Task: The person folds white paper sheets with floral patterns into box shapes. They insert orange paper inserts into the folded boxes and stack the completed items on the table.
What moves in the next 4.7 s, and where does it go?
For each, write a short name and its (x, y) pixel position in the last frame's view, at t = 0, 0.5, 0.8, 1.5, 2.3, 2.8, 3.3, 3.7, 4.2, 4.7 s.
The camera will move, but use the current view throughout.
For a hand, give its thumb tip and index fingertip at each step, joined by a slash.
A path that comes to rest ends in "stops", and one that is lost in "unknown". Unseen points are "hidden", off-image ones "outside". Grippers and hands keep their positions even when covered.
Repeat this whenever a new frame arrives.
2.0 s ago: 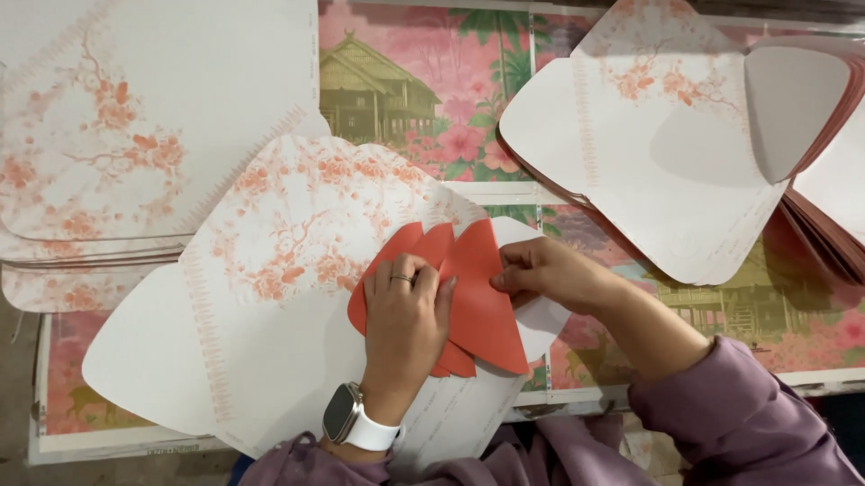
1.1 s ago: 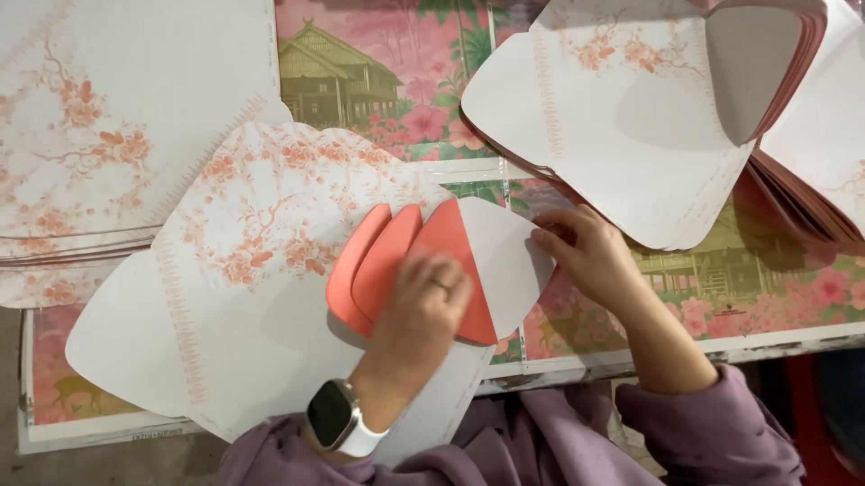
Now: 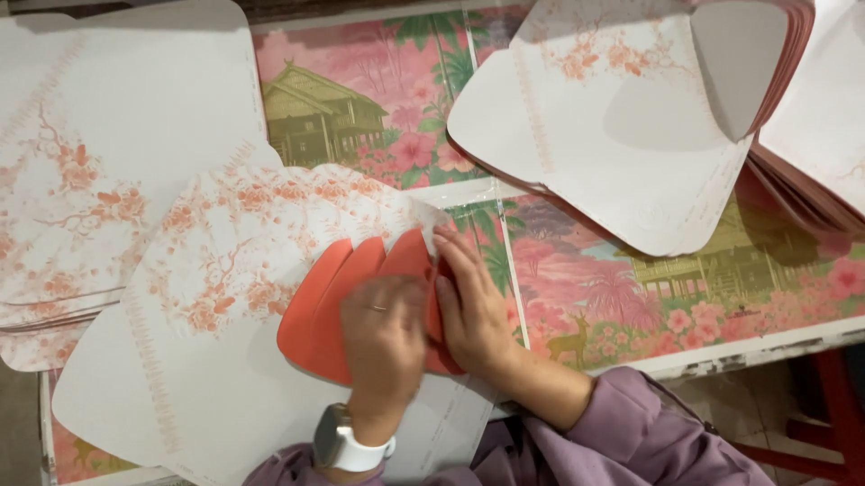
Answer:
small batch of floral envelope blanks with orange flaps: (270, 331) (261, 334) (257, 336) (258, 336) (581, 113) (616, 112) hidden hidden hidden hidden
thick stack of floral envelope blanks with orange backs: (622, 119) (622, 119) (622, 119) (622, 119) (622, 119) (620, 139) (547, 195) (474, 165) (480, 180) (487, 127)
left hand: (430, 287)/(432, 298) (424, 280)/(404, 298) (424, 280)/(404, 299) (419, 285)/(399, 301) (461, 351)/(463, 306) (467, 296)/(477, 279) (439, 240)/(381, 161) (382, 229)/(336, 175) (268, 207)/(274, 221) (318, 211)/(314, 211)
right hand: (448, 275)/(440, 233) (445, 245)/(441, 245) (464, 280)/(466, 281) (493, 338)/(510, 343) (732, 151)/(756, 123) (788, 51)/(788, 48) (740, 221)/(824, 129) (671, 140)/(676, 130) (656, 112)/(801, 2) (657, 203)/(660, 201)

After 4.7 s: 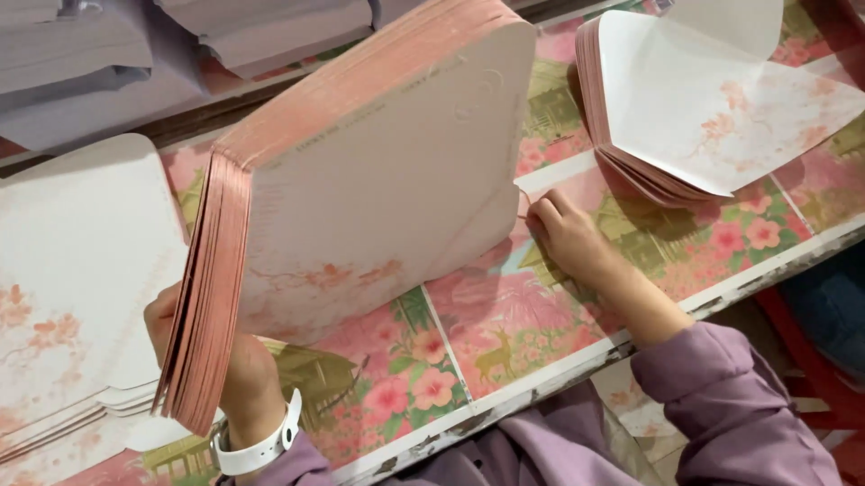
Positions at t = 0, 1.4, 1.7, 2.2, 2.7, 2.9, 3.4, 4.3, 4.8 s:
thick stack of floral envelope blanks with orange backs: (372, 189) (409, 241) (416, 240) (374, 320) (363, 306) (357, 302) (346, 302) (361, 301) (360, 299)
left hand: (201, 298)/(202, 298) (225, 333)/(215, 307) (233, 347)/(204, 320) (315, 290)/(271, 254) (444, 310)/(444, 279) (452, 318)/(448, 276) (426, 299)/(431, 277) (357, 267)/(358, 307) (356, 267)/(350, 309)
right hand: (537, 218)/(539, 215) (516, 187)/(510, 107) (526, 193)/(535, 114) (467, 207)/(482, 189) (481, 227)/(478, 205) (479, 224)/(475, 207) (439, 206)/(413, 184) (390, 185)/(376, 194) (394, 238)/(385, 247)

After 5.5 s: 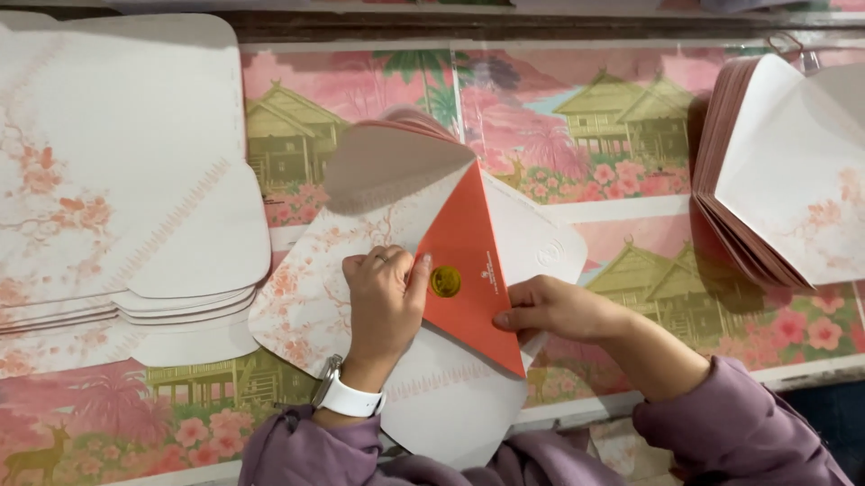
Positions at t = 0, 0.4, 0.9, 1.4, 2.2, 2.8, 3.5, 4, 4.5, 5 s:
thick stack of floral envelope blanks with orange backs: (422, 286) (427, 286) (415, 303) (407, 300) (401, 286) (402, 292) (408, 288) (400, 295) (405, 291) (401, 287)
left hand: (429, 256)/(413, 295) (440, 255)/(416, 288) (482, 312)/(483, 323) (498, 314)/(505, 288) (429, 251)/(407, 292) (425, 250)/(401, 293) (430, 250)/(407, 290) (476, 311)/(482, 311) (493, 308)/(502, 289) (445, 255)/(413, 274)
right hand: (494, 324)/(492, 336) (516, 365)/(516, 378) (557, 248)/(566, 219) (559, 229)/(539, 191) (480, 183)/(462, 188) (480, 281)/(470, 289) (504, 372)/(509, 388) (548, 248)/(562, 215) (563, 228)/(540, 186) (460, 245)/(440, 218)

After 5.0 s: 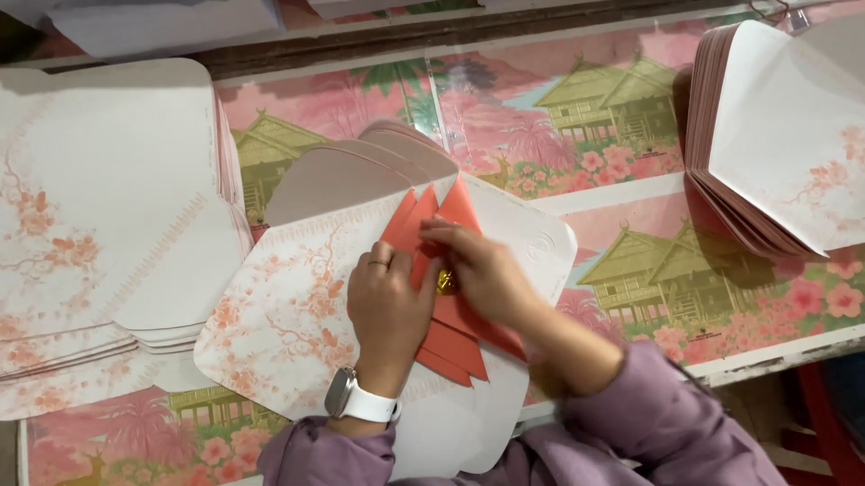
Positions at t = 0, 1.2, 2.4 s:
thick stack of floral envelope blanks with orange backs: (399, 294) (396, 298) (385, 306)
left hand: (439, 260)/(411, 281) (416, 255)/(401, 294) (494, 321)/(507, 289)
right hand: (452, 249)/(429, 224) (488, 323)/(484, 330) (563, 234)/(554, 216)

